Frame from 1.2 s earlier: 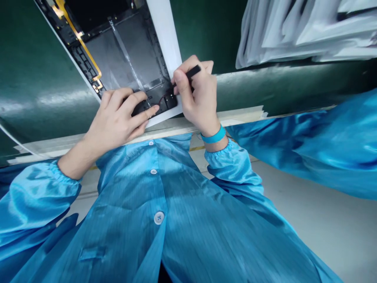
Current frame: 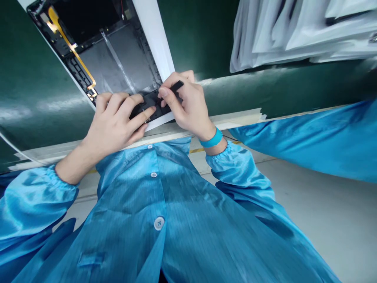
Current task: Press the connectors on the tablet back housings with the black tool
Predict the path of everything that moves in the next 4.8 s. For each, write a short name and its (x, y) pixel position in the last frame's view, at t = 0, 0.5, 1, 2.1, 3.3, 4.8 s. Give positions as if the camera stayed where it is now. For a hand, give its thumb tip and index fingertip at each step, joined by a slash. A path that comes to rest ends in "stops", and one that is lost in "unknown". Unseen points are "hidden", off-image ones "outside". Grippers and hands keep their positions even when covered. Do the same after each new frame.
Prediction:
left hand: (142, 126)/(155, 109) (144, 124)/(153, 109) (146, 122)/(152, 108) stops
right hand: (158, 87)/(161, 102) (163, 85)/(164, 101) (162, 87)/(163, 102) (163, 88)/(163, 101) (169, 82)/(161, 96) (165, 86)/(163, 100)

